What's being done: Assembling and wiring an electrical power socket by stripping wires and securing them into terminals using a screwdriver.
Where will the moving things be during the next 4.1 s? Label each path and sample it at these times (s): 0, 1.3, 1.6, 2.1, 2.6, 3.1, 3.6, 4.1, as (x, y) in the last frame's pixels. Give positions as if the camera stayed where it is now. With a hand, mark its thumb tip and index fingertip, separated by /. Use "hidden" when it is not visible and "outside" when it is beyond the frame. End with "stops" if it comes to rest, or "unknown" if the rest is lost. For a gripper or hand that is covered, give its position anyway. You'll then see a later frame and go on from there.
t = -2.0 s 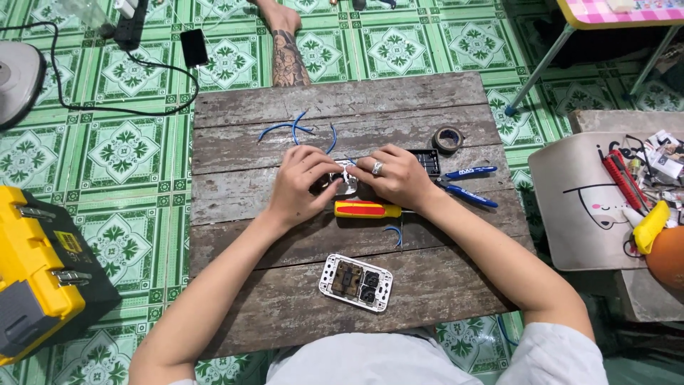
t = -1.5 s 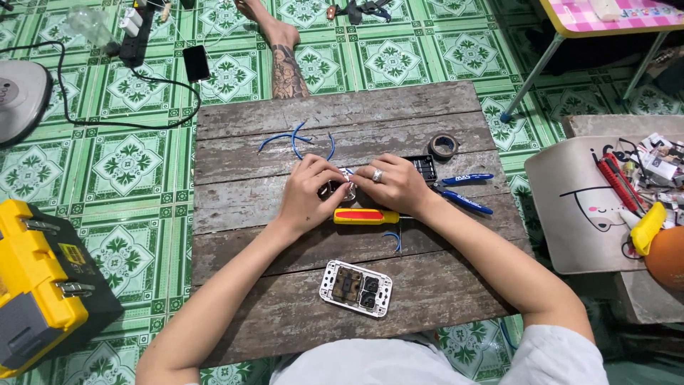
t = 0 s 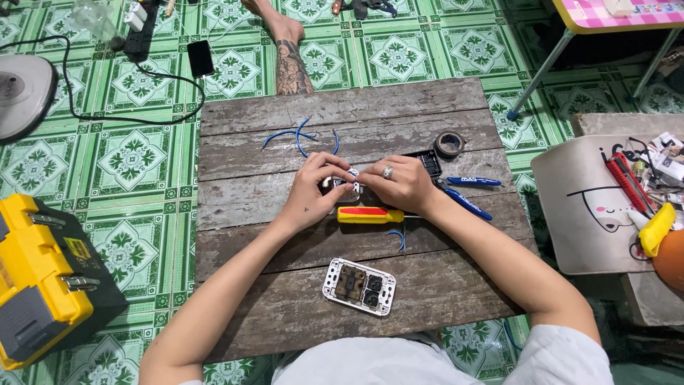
white socket plate with brown and black terminals: (338, 188) (327, 183) (330, 183) (332, 180) (327, 182) (528, 191) (665, 223) (616, 133)
left hand: (353, 186)/(353, 182) (347, 193)/(337, 178) (343, 190)/(339, 170) (342, 201)/(339, 160) (326, 193)/(330, 151) (326, 269)/(327, 202) (288, 284)/(296, 275) (299, 284)/(308, 274)
right hand: (363, 175)/(360, 177) (355, 177)/(353, 181) (362, 174)/(356, 171) (369, 172)/(364, 172) (351, 199)/(342, 165) (430, 225)/(430, 196) (589, 232)/(612, 227) (581, 141)/(611, 135)

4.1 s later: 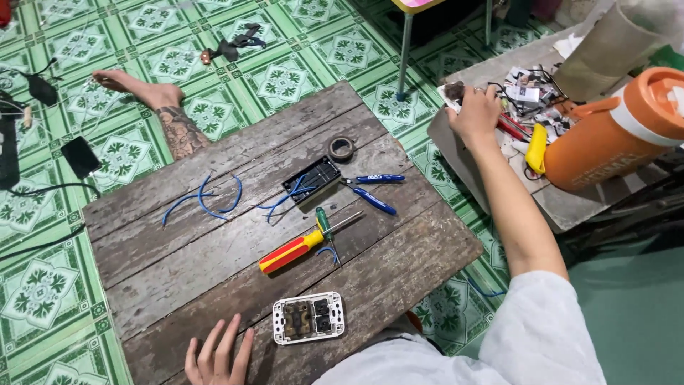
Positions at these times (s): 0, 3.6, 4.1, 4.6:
white socket plate with brown and black terminals: (456, 97) (438, 105) stops

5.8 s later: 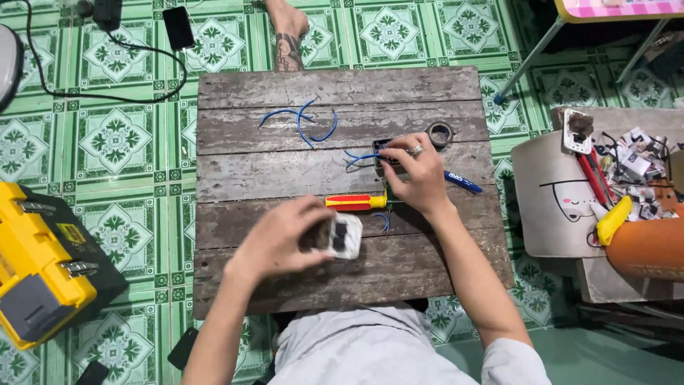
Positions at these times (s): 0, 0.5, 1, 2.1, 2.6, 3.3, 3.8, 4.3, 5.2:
white socket plate with brown and black terminals: (331, 235) (321, 160) (312, 162) (315, 165) (315, 165) (324, 162) (333, 161) (334, 157) (338, 156)
black socket box with blue wires: (395, 153) (394, 153) (396, 151) (401, 147) (401, 149) (412, 144) (411, 145) (409, 145) (408, 150)
left hand: (326, 252)/(331, 210) (323, 182)/(317, 145) (352, 171)/(353, 153) (380, 150)/(377, 147) (372, 153)/(371, 150) (340, 180)/(330, 152) (340, 170)/(339, 157) (345, 166)/(343, 160) (344, 163)/(344, 154)
right hand: (382, 159)/(381, 154) (380, 162)/(370, 135) (386, 164)/(388, 149) (389, 165)/(388, 150) (388, 163)/(388, 150) (354, 151)/(351, 150) (353, 157)/(350, 157) stops

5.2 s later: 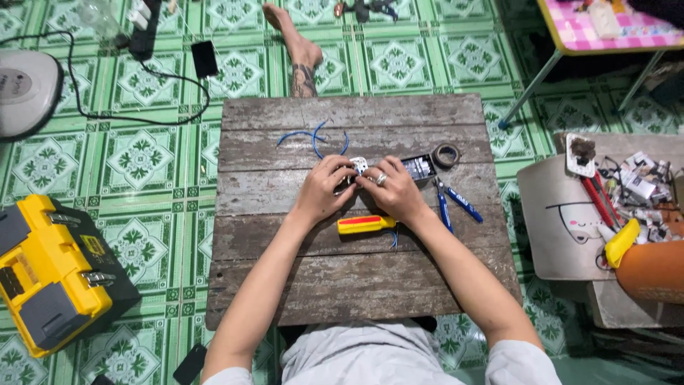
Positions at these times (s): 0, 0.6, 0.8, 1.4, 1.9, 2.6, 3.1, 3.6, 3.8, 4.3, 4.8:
yellow and red screwdriver: (366, 224) (366, 224) (366, 218) (405, 161) (374, 201) (365, 210) stops
small green screwdriver: (404, 208) (404, 208) (404, 208) (404, 208) (404, 208) (404, 208) (413, 167) (401, 158) stops
right hand: (364, 179)/(358, 179) (365, 177)/(361, 180) (363, 193)/(366, 188) (402, 177)/(401, 161) (365, 202)/(379, 163) (411, 184)/(419, 184) (417, 163)/(418, 142) (406, 159)/(412, 145) stops

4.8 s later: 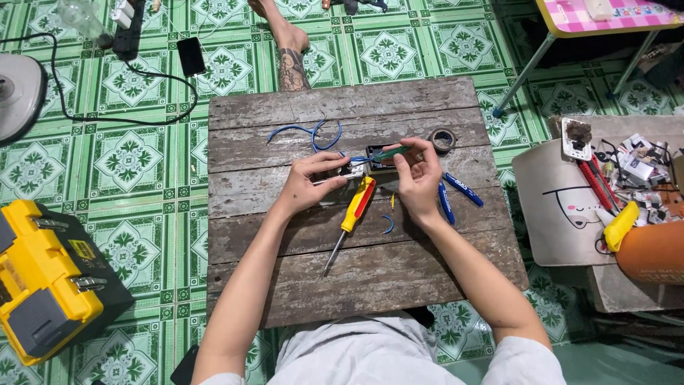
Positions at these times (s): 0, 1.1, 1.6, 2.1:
right hand: (398, 153)/(403, 140) (395, 149)/(405, 130) (397, 147)/(403, 130) (397, 153)/(400, 126)

